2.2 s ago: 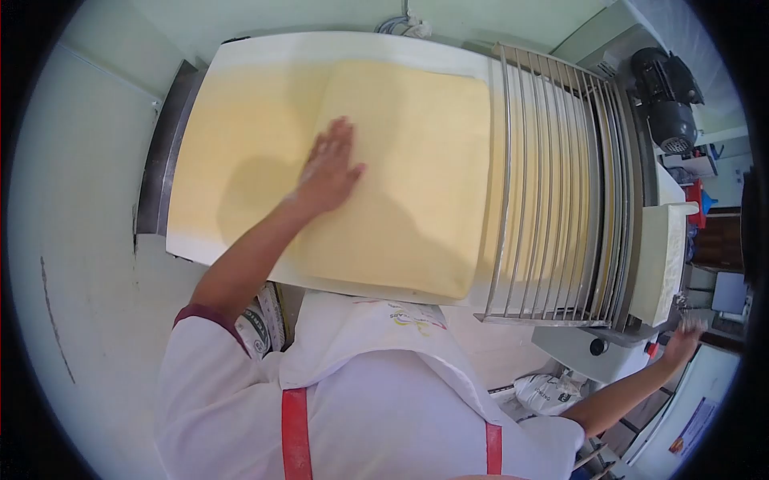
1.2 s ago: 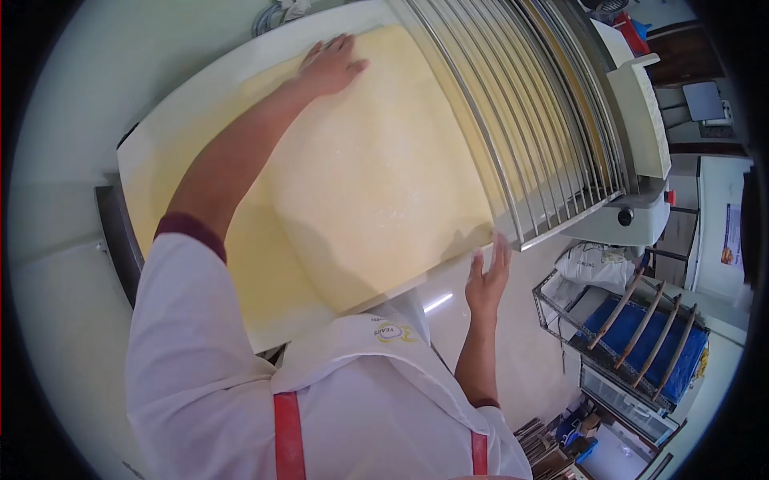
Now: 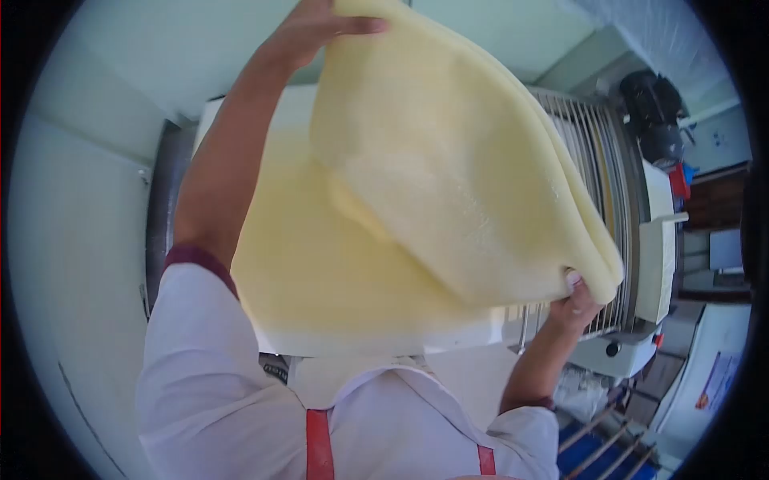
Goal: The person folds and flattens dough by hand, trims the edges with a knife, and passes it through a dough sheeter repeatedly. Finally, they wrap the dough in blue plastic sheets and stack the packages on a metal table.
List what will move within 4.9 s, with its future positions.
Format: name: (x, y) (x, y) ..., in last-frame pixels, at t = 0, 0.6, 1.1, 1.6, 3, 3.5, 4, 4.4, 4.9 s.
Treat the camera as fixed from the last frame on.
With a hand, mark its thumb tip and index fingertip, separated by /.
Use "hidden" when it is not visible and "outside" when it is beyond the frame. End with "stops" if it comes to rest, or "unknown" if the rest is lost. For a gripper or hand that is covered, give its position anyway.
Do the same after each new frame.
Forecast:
pale yellow dough sheet: (451, 162) (384, 247) (385, 239) (418, 258) (664, 286) stops
gray dough sheeter adjustment lever: hidden hidden hidden (604, 401) (619, 394) (632, 397) (651, 373) (636, 395) (620, 395)
left hand: (386, 18)/(381, 11) (293, 325)/(272, 293) (361, 273)/(357, 242) (461, 301)/(461, 267) (611, 370)/(604, 369) (614, 379)/(610, 370) (611, 379)/(609, 371) (613, 376)/(610, 371) (614, 372)/(610, 370)
right hand: (580, 280)/(593, 245) (490, 317)/(498, 299) (388, 268)/(397, 235) (532, 356)/(549, 335) (656, 310)/(648, 302) (660, 331)/(661, 320) (644, 364)/(645, 366) (613, 379)/(606, 366) (607, 367)/(604, 355)

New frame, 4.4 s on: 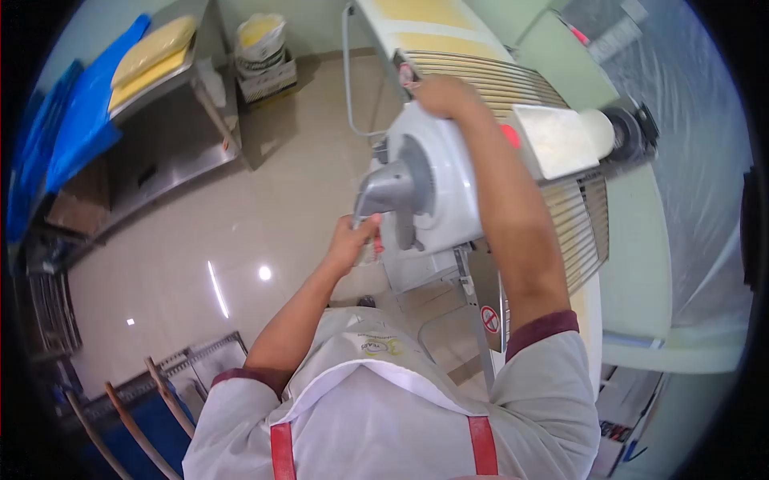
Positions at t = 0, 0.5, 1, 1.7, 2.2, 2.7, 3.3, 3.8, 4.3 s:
gray dough sheeter adjustment lever: (375, 200) (353, 198) (373, 191) (445, 217) (409, 202) (363, 194) (367, 189) (430, 204) (436, 211)
left hand: (378, 217)/(377, 232) (386, 220)/(378, 238) (375, 214)/(372, 222) (382, 204)/(371, 216) (382, 207)/(373, 217) (382, 219)/(375, 223) (376, 216)/(373, 206) (381, 202)/(372, 201) (383, 205)/(371, 198)
right hand: (411, 89)/(421, 92) (421, 90)/(429, 99) (410, 114)/(421, 86) (506, 224)/(529, 198) (506, 215)/(511, 201) (528, 216)/(517, 206) (469, 180)/(478, 150) (465, 172)/(474, 144) (449, 147)/(450, 122)

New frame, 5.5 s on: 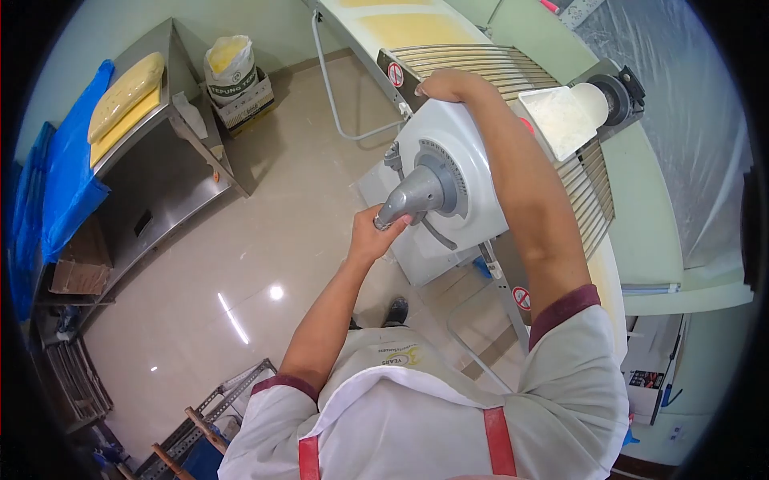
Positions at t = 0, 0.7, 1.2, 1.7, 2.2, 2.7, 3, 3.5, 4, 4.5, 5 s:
pale yellow dough sheet: (589, 228) (589, 228) (589, 228) (561, 272) (577, 256) (556, 217) (407, 21) stops
gray dough sheeter adjustment lever: (399, 204) (400, 199) (408, 197) (412, 207) (364, 201) (398, 197) (419, 204) (414, 191) (400, 201) stops
left hand: (409, 218)/(397, 220) (404, 217)/(389, 213) (400, 204)/(384, 191) (412, 196)/(384, 194) (358, 176)/(348, 169) (385, 186)/(370, 194) (413, 197)/(390, 194) (408, 193)/(387, 194) (406, 220)/(391, 214) (403, 216)/(386, 212) (400, 215)/(386, 207)
right hand: (417, 90)/(431, 93) (413, 83)/(430, 84) (551, 235)/(563, 207) (596, 294)/(606, 297) (565, 320)/(576, 319) (546, 276)/(553, 253) (567, 287)/(573, 272) (528, 236)/(535, 215) (549, 204)/(533, 193) (551, 205)/(533, 195) (530, 185)/(530, 163)

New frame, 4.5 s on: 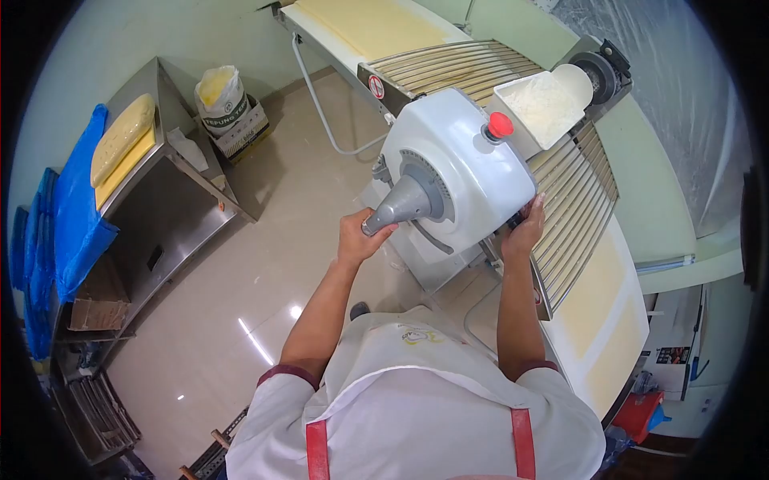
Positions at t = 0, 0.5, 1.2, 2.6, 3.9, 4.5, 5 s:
pale yellow dough sheet: (379, 30) (379, 30) (379, 30) (592, 305) (611, 307) (587, 315) (620, 352)
gray dough sheeter adjustment lever: (389, 211) (390, 211) (349, 210) stops
left hand: (395, 227)/(379, 225) (393, 227)/(378, 220) (570, 267)/(574, 242) (625, 317)/(626, 309) (634, 194)/(634, 191) (519, 130)/(511, 106) (612, 361)/(624, 343)
right hand: (544, 197)/(524, 188) (513, 180)/(510, 157) (612, 303)/(608, 298) (598, 363)/(597, 367) (600, 328)/(608, 317) (614, 365)/(624, 359) (615, 371)/(623, 365)

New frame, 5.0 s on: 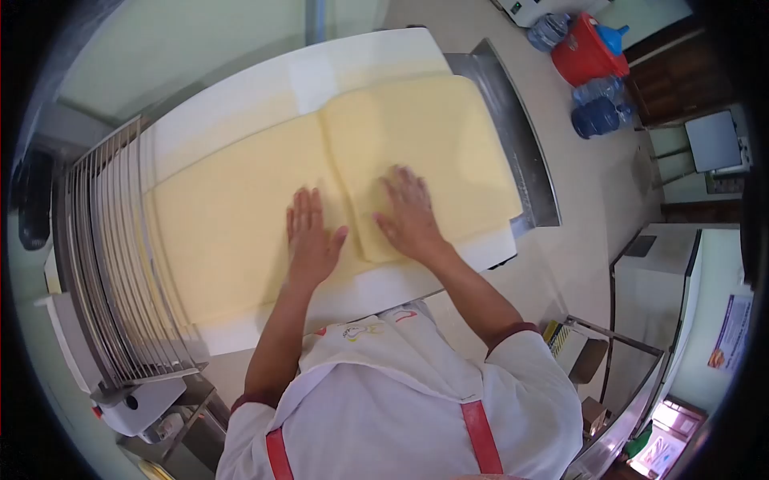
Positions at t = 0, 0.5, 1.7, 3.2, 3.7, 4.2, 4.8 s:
pale yellow dough sheet: (336, 198) (291, 220) (353, 196) (241, 245) (207, 262) (279, 228) (429, 168)
left hand: (339, 229)/(313, 191) (381, 215)/(381, 216) (450, 9)/(433, 21) (323, 306)/(316, 288) (201, 318)/(202, 313) unknown
right hand: (377, 217)/(388, 179) (388, 258)/(383, 214) (526, 215)/(538, 188) (263, 122)/(273, 115) (151, 200)/(158, 189) unknown

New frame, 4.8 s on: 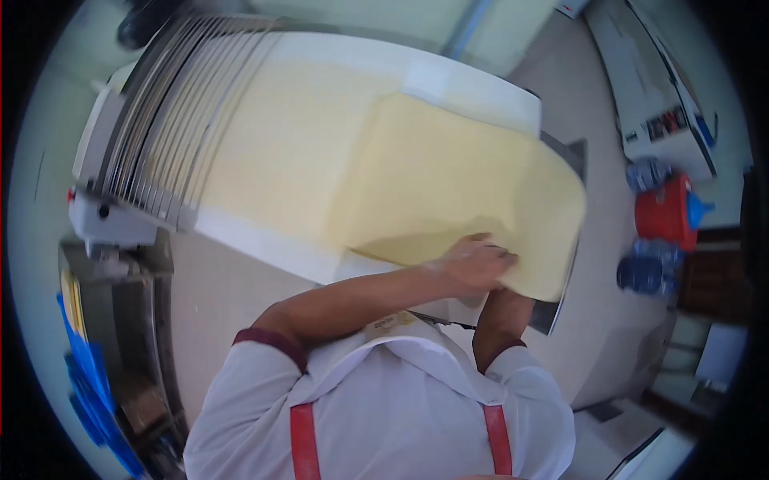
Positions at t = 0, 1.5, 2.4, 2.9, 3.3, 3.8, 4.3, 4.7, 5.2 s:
pale yellow dough sheet: (463, 192) (427, 208) (369, 176) (402, 173) (421, 163) (410, 166) (427, 192) (414, 218) (385, 205)
left hand: (493, 284)/(510, 252) (91, 167)/(95, 162) (91, 173)/(81, 180) (441, 120)/(455, 103) (492, 122)/(476, 126) (498, 124)/(491, 121) (486, 199)/(487, 196) (467, 258)/(465, 256) (445, 273)/(448, 278)
right hand: (545, 187)/(533, 173) (357, 149)/(385, 128) (270, 132)/(295, 113) (473, 185)/(497, 166) (468, 184)/(477, 168) (459, 208)/(467, 186) (451, 254)/(461, 243) (420, 268)/(442, 262) (365, 254)/(390, 250)

